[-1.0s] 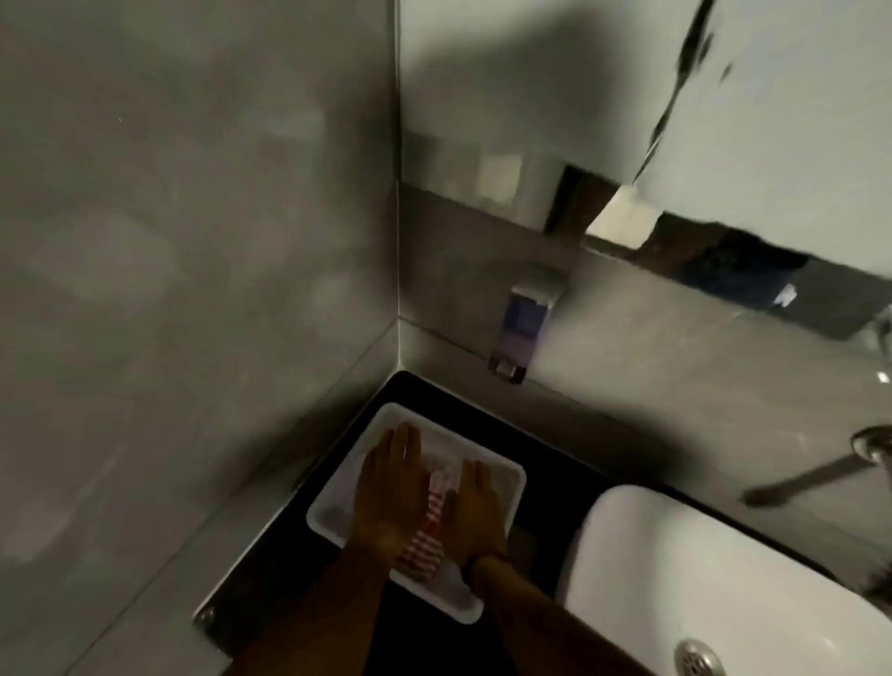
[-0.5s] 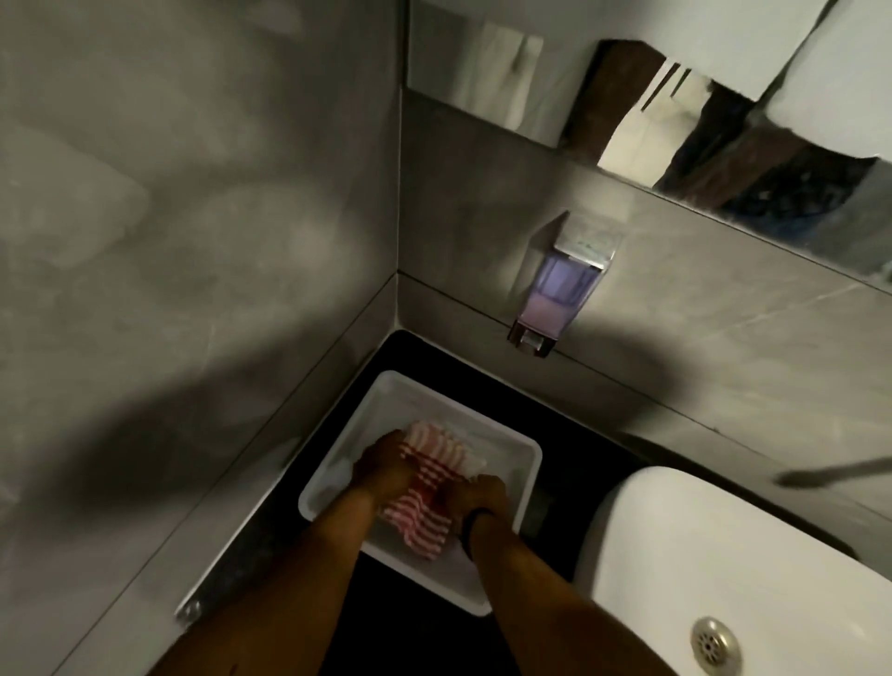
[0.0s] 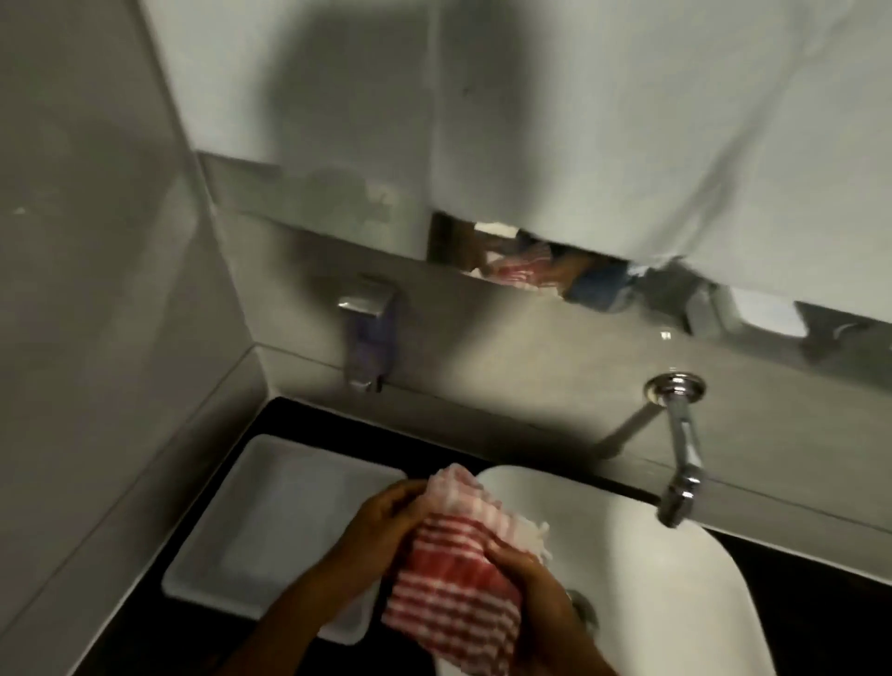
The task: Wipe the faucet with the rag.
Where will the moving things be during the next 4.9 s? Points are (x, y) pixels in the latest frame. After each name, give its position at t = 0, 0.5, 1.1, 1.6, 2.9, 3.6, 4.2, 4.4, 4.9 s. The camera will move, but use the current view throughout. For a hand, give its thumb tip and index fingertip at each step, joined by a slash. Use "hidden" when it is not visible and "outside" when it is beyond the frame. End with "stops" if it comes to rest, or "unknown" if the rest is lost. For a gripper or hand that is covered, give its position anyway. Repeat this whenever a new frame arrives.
red and white checkered rag: (460, 571) (874, 413) (685, 395) (681, 406) (713, 459) (688, 484) (686, 442) (671, 427) (575, 637)
left hand: (438, 501)/(444, 494) (539, 587)/(484, 518) (530, 587)/(495, 510) (533, 588)/(495, 506) (529, 580)/(494, 499) (538, 580)/(487, 524) (534, 581)/(482, 535) (530, 594)/(479, 545) (499, 550)/(505, 548)
right hand: (470, 554)/(454, 522) (823, 419)/(792, 414) (656, 437)/(706, 390) (657, 440)/(676, 388) (696, 431)/(669, 426) (680, 483)/(703, 470) (685, 439)/(695, 430) (688, 405)/(676, 423) (671, 589)/(569, 555)

